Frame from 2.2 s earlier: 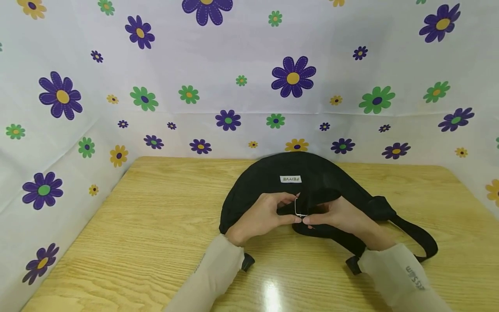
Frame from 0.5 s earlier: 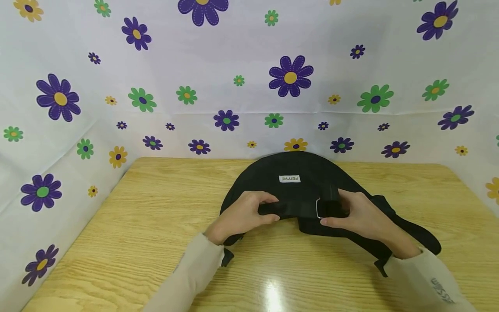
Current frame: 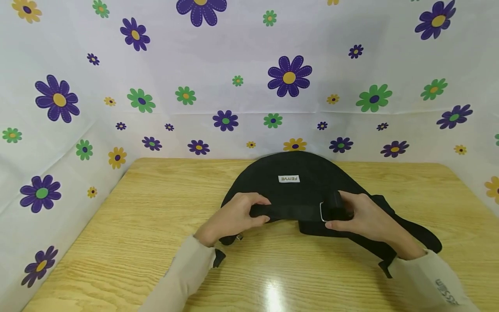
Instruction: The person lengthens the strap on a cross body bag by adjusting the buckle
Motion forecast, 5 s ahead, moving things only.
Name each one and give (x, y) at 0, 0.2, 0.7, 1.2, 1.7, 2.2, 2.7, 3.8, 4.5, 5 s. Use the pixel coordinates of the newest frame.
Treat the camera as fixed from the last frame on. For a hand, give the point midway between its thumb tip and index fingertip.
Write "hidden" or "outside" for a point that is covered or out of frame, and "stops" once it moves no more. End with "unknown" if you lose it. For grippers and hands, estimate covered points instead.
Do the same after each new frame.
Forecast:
silver metal strap buckle: (325, 211) (330, 212) (342, 212) (336, 213) (328, 212) (328, 210) (326, 211) (321, 208) stops
left hand: (270, 210) (263, 208) (243, 204) (253, 204) (296, 205) (319, 208) stops
right hand: (325, 212) (329, 214) (339, 213) (334, 214) (326, 212) (325, 210) (324, 210) (338, 213) (331, 212) (330, 212)

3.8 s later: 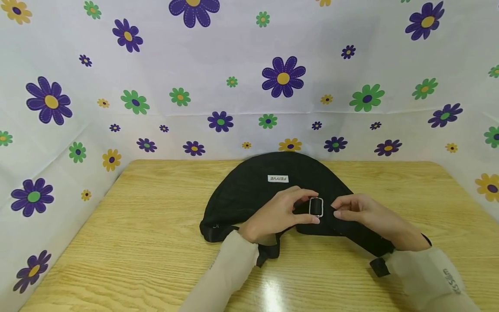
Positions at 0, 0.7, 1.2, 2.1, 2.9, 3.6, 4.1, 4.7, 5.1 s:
silver metal strap buckle: (316, 207) (317, 208) (316, 207) (316, 209) (323, 211) (322, 208) (325, 211) (338, 215) (341, 218)
left hand: (318, 206) (319, 209) (317, 207) (319, 210) (317, 208) (315, 210) (314, 212) (302, 212) (300, 211)
right hand: (332, 212) (326, 211) (324, 211) (325, 212) (324, 205) (316, 209) (319, 212) (333, 215) (336, 219)

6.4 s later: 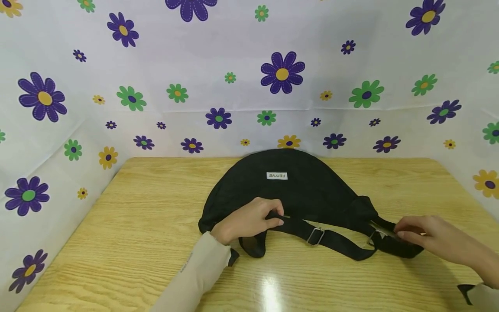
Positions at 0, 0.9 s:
silver metal strap buckle: (315, 237) (299, 230)
left hand: (283, 219) (262, 224)
right hand: (392, 230) (406, 232)

